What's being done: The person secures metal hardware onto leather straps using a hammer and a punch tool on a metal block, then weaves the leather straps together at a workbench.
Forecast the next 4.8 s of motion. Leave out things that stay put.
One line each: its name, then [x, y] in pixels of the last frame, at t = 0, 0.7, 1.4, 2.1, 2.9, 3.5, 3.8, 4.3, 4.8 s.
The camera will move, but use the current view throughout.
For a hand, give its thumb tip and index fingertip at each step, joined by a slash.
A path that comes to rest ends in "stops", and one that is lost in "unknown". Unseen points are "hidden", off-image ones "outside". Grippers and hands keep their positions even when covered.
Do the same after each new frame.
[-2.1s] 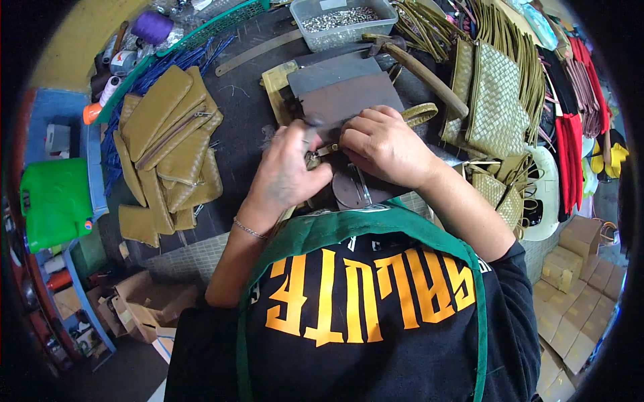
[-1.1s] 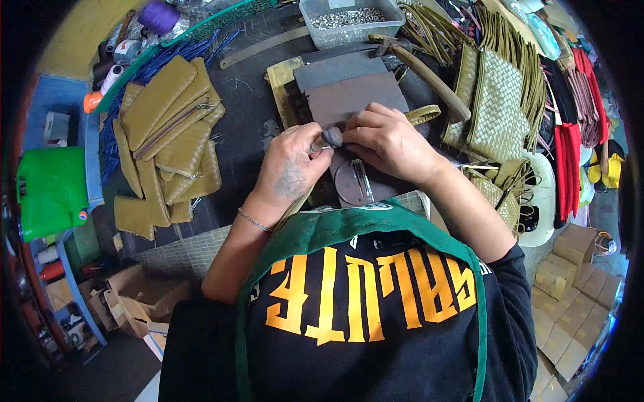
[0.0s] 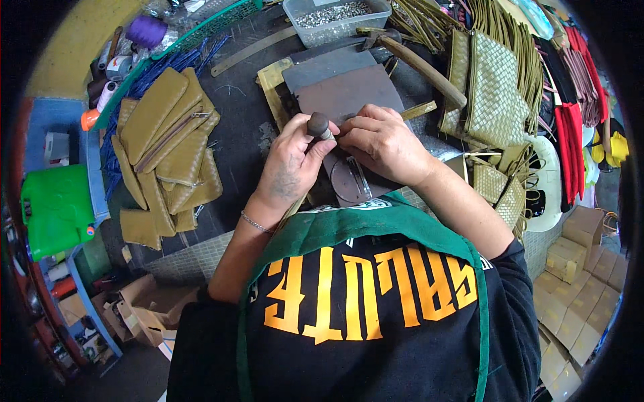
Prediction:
metal punch tool: [320, 128] [322, 137] [328, 136] [325, 134] [332, 141] [295, 128] [290, 129] [259, 130] [269, 130]
wooden-handled hammer: [417, 65] [417, 65] [445, 17] [392, 117] [449, 59] [402, 56] [426, 65] stops
olive woven pouch with wrist strap: [295, 206] [301, 204] [320, 180] [322, 180] [326, 183] [301, 196] [299, 196] [289, 198] [296, 202]
left hand: [335, 141]/[333, 132] [335, 148]/[330, 139] [337, 148]/[333, 138] [340, 149]/[339, 139] [337, 154]/[334, 143] [306, 144]/[300, 144] [312, 147]/[304, 146] [285, 143]/[276, 139] [301, 148]/[288, 144]
right hand: [352, 153]/[348, 145] [380, 118]/[381, 96] [441, 35]/[444, 33] [424, 146]/[413, 91] [443, 109]/[442, 53] [390, 72]/[389, 47] [358, 149]/[350, 129] [336, 143]/[327, 124] [328, 152]/[321, 137]

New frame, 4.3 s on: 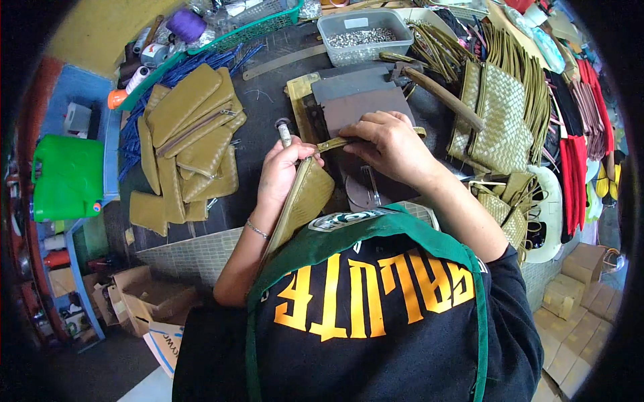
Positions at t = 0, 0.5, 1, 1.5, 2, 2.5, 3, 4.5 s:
metal punch tool: [285, 133] [295, 133] [305, 164] [307, 161] [292, 136] [314, 158] [253, 119] [276, 170]
olive woven pouch with wrist strap: [304, 199] [311, 201] [307, 218] [319, 209] [318, 195] [333, 204] [545, 279] hidden
olive woven pouch with wrist strap: [505, 119] [505, 119] [505, 119] [505, 119] [505, 119] [505, 119] [505, 119] [329, 94]
left hand: [307, 148]/[299, 144] [322, 153]/[311, 148] [329, 163]/[325, 164] [336, 168]/[331, 175] [329, 145]/[311, 156] [332, 163]/[330, 157] [268, 120]/[276, 108] [256, 157]/[256, 147]
right hand: [353, 153]/[347, 135] [345, 159]/[341, 144] [351, 166]/[353, 134] [357, 168]/[361, 155] [361, 155]/[359, 151] [366, 167]/[356, 163] [604, 240]/[595, 236] [441, 66]/[437, 60]

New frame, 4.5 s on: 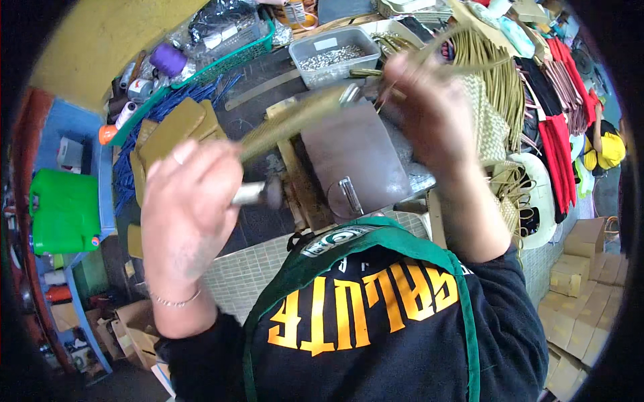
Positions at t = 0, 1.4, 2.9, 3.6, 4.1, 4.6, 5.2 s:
metal punch tool: [256, 193] [305, 168] [314, 165] [318, 167] [313, 175] [301, 172] [292, 168]
olive woven pouch with wrist strap: [292, 119] [296, 218] [293, 223] [299, 224] [298, 221] [298, 217] [299, 214]
left hand: [237, 183]/[235, 174] [319, 181]/[306, 176] [318, 176]/[310, 167] [319, 172]/[313, 168] [319, 177]/[310, 175] [314, 178]/[305, 178] [314, 183]/[309, 180]
right hand: [392, 75]/[389, 69] [343, 151]/[351, 151] [341, 173]/[335, 163] [338, 173]/[330, 165] [340, 173]/[332, 162] [333, 179]/[327, 170] [336, 175]/[330, 174]

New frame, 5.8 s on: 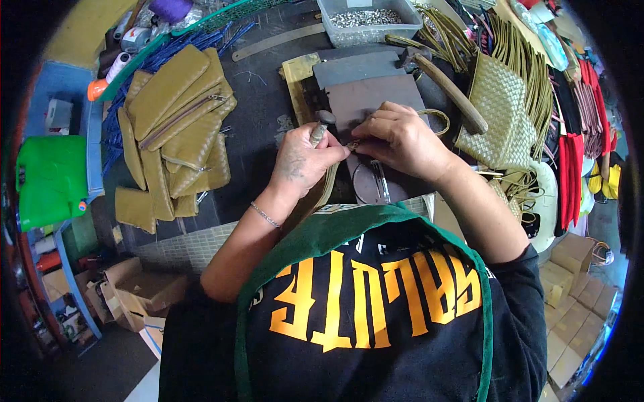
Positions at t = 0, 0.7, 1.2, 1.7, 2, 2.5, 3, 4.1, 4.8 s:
metal punch tool: [321, 128] [333, 128] [332, 126] [334, 139] [341, 138] [347, 140] [359, 142] [349, 140] [314, 118]
wooden-handled hammer: [446, 86] [446, 86] [446, 86] [446, 86] [446, 86] [438, 81] [458, 126] [419, 140] [447, 85]
left hand: [346, 151]/[335, 151] [351, 144]/[352, 133] [353, 145]/[349, 132] [353, 151]/[350, 138] [354, 153]/[352, 139] [359, 153]/[354, 142] [358, 152]/[362, 144] [361, 151]/[358, 143] [324, 137]/[323, 135]
right hand: [366, 150]/[364, 143] [366, 152]/[364, 145] [364, 153]/[362, 141] [371, 155]/[364, 143] [369, 153]/[365, 136] [441, 93]/[440, 69] [465, 155]/[477, 129] [449, 153]/[456, 117] [393, 146]/[386, 121]

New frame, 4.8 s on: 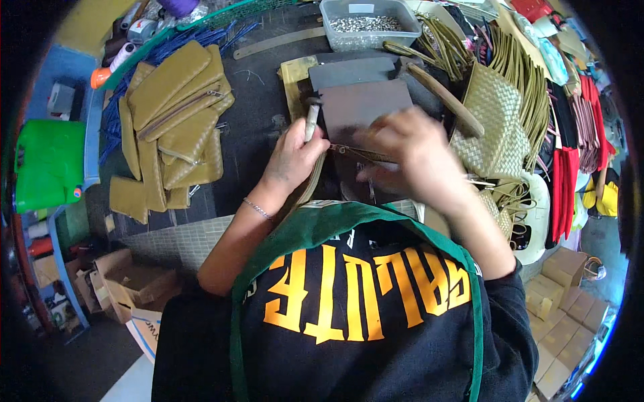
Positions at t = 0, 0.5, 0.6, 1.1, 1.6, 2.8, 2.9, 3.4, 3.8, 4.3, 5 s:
metal punch tool: [312, 119] [306, 115] [305, 113] [313, 114] [315, 115] [332, 135] [332, 135] [329, 141] [303, 120] [285, 121] [267, 63]
olive woven pouch with wrist strap: [305, 189] [302, 195] [301, 196] [307, 202] [317, 191] [322, 212] [321, 213] [318, 213] [307, 197] [298, 196] [524, 229]
left hand: [320, 138]/[320, 137] [318, 138]/[324, 138] [318, 135]/[321, 137] [327, 141]/[324, 137] [321, 138]/[320, 138] [351, 174]/[332, 167] [349, 174]/[328, 166] [345, 169]/[322, 169] [333, 154]/[315, 153] [316, 148]/[297, 150] [286, 74]/[300, 67]
right hand: [387, 151]/[382, 127] [365, 150]/[355, 134] [352, 158]/[345, 135] [353, 166]/[342, 151] [357, 148]/[339, 147] [380, 180]/[371, 165] [380, 182]/[369, 168] [367, 180]/[367, 164] [396, 135]/[396, 117] [348, 130]/[343, 135] [580, 266]/[576, 247]

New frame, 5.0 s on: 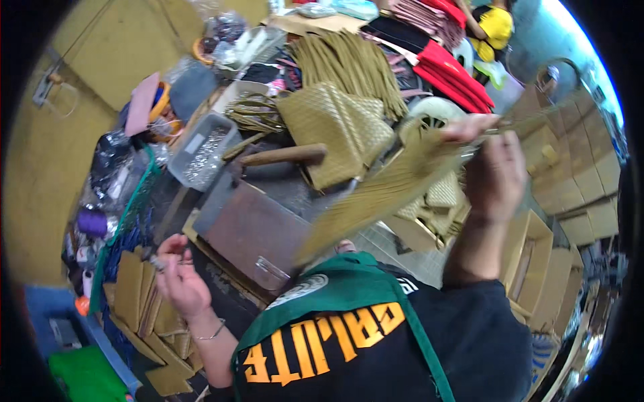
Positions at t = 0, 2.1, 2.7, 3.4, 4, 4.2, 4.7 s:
metal punch tool: [155, 261] [144, 276] [236, 327] [241, 255] [238, 263] [224, 254] [222, 249]
olive woven pouch with wrist strap: [337, 129] [141, 231] [246, 310] [259, 311] [254, 315] [249, 313] [251, 309]
left hand: [168, 259]/[171, 247] [135, 286]/[132, 280] [235, 340]/[230, 339] [256, 268]/[243, 267] [251, 284]/[242, 280] [242, 273]/[234, 274] [244, 268]/[229, 274]
right hand: [474, 136]/[454, 129] [164, 143]/[164, 142] [245, 242]/[253, 241] [245, 247]/[260, 241] [275, 249]/[261, 245] [271, 253]/[257, 248] [259, 261]/[248, 257]

